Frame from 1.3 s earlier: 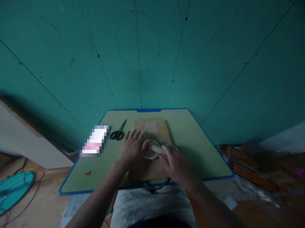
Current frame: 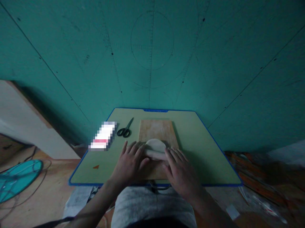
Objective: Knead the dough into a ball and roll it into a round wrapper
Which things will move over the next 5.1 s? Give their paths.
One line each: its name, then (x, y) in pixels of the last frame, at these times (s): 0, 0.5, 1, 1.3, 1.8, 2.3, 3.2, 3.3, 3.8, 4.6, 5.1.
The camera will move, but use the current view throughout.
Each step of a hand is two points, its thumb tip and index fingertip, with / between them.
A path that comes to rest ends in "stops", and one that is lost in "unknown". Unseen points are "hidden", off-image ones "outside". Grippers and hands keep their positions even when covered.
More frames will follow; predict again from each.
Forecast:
wooden rolling pin: (154, 155) (163, 151) (162, 150) (153, 155) (164, 152) (179, 139) (181, 141) (182, 141) (185, 140) (181, 141) (189, 139)
left hand: (147, 159)/(147, 147) (164, 137)/(164, 131) (162, 137)/(163, 132) (148, 146)/(153, 136) (168, 139)/(170, 134) (157, 148)/(159, 132) (167, 153)/(170, 145) (165, 148)/(166, 142) (162, 156)/(165, 144) (149, 155)/(149, 141) (167, 153)/(171, 148)
right hand: (164, 164)/(162, 149) (171, 160)/(169, 148) (166, 161)/(167, 148) (149, 182)/(154, 157) (168, 169)/(166, 152) (185, 157)/(185, 152) (190, 159)/(187, 153) (188, 159)/(187, 153) (190, 158)/(188, 153) (187, 158)/(185, 153) (193, 157)/(190, 153)

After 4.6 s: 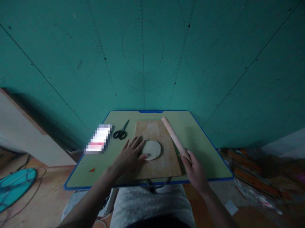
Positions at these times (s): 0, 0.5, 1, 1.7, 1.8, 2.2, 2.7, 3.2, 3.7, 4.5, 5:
wooden rolling pin: (176, 139) (183, 138) (213, 143) (170, 137) (156, 142) (150, 145) (151, 149) (154, 159) (151, 145) (152, 157) (151, 140)
left hand: (146, 155)/(145, 141) (163, 152)/(167, 147) (200, 180)/(190, 160) (125, 132)/(128, 124) (131, 133)/(132, 123) (139, 140)/(139, 136) (139, 144)/(137, 135) (143, 171)/(142, 154) (145, 139)/(138, 130) (146, 162)/(140, 149) (147, 130)/(141, 130)
right hand: (182, 156)/(180, 151) (187, 154)/(185, 151) (213, 155)/(207, 156) (180, 151)/(177, 144) (171, 150)/(166, 143) (158, 138)/(155, 136) (162, 141)/(160, 135) (165, 162)/(164, 145) (157, 135)/(158, 129) (161, 161)/(160, 145) (157, 130)/(159, 124)

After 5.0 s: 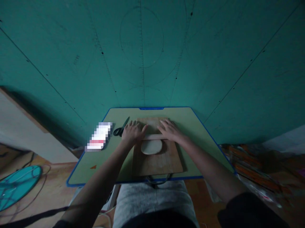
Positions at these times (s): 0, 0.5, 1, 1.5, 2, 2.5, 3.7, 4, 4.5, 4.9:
wooden rolling pin: (152, 137) (153, 151) (152, 136) (152, 155) (142, 149) (150, 152) (152, 150) (161, 147) (162, 145) (152, 142)
left hand: (147, 126)/(141, 127) (147, 157)/(142, 144) (148, 131)/(145, 127) (148, 166)/(144, 149) (137, 165)/(135, 149) (145, 161)/(140, 147) (149, 139)/(152, 134) (162, 132)/(163, 131) (157, 138)/(154, 135) (147, 142)/(143, 133)
right hand: (157, 127)/(160, 121) (161, 155)/(162, 139) (156, 130)/(160, 123) (161, 149)/(160, 138) (137, 129)/(138, 126) (158, 152)/(157, 139) (157, 171)/(156, 151) (168, 160)/(165, 145) (171, 151)/(172, 140) (160, 132)/(162, 127)

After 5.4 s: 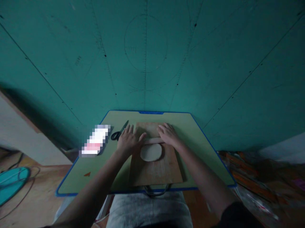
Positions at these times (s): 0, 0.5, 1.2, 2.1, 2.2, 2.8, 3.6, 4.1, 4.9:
wooden rolling pin: (150, 141) (150, 163) (136, 154) (150, 142) (151, 143) (152, 152) (151, 146) (148, 153) (159, 151)
right hand: (158, 129)/(158, 128) (162, 151)/(159, 145) (134, 134)/(133, 129) (159, 133)/(158, 126) (159, 134)/(159, 127) (160, 149)/(158, 140) (159, 139)/(158, 134) (144, 132)/(142, 131) (157, 135)/(153, 127)

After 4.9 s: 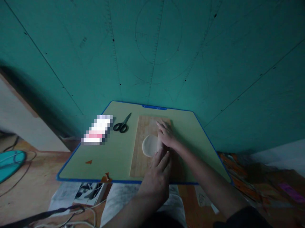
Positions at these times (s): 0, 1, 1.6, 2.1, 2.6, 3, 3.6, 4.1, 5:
wooden rolling pin: (160, 146) (157, 145) (153, 146) (152, 138) (152, 151) (152, 155) (153, 135) (152, 150) (141, 141)
left hand: (163, 175)/(174, 159) (152, 169)/(166, 149) (135, 153)/(148, 141) (144, 129)/(143, 123) (144, 148)/(140, 137) (145, 159)/(141, 145) (148, 123)/(145, 121) (143, 162)/(145, 147) (132, 140)/(130, 137)
right hand: (158, 130)/(155, 122) (155, 131)/(153, 121) (165, 137)/(162, 130) (163, 129)/(161, 126) (164, 143)/(160, 135) (163, 154)/(161, 143) (166, 121)/(163, 122) (164, 136)/(161, 132) (147, 127)/(145, 124)

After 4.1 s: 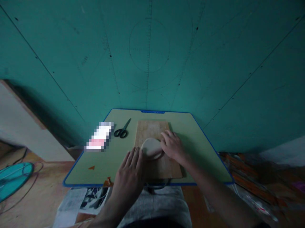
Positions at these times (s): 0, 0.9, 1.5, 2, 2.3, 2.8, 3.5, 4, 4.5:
wooden rolling pin: (152, 153) (142, 145) (156, 152) (162, 142) (154, 153) (163, 148) (158, 151) (153, 146) (151, 138)
left hand: (143, 165)/(144, 150) (132, 144)/(130, 142) (150, 138)/(150, 136) (157, 126)/(156, 124) (150, 138)/(151, 132) (165, 130)/(165, 127) (149, 141)/(150, 139) (146, 140)/(142, 135) (145, 131)/(143, 129)
right hand: (163, 138)/(160, 135) (146, 131)/(145, 128) (163, 157)/(164, 145) unknown

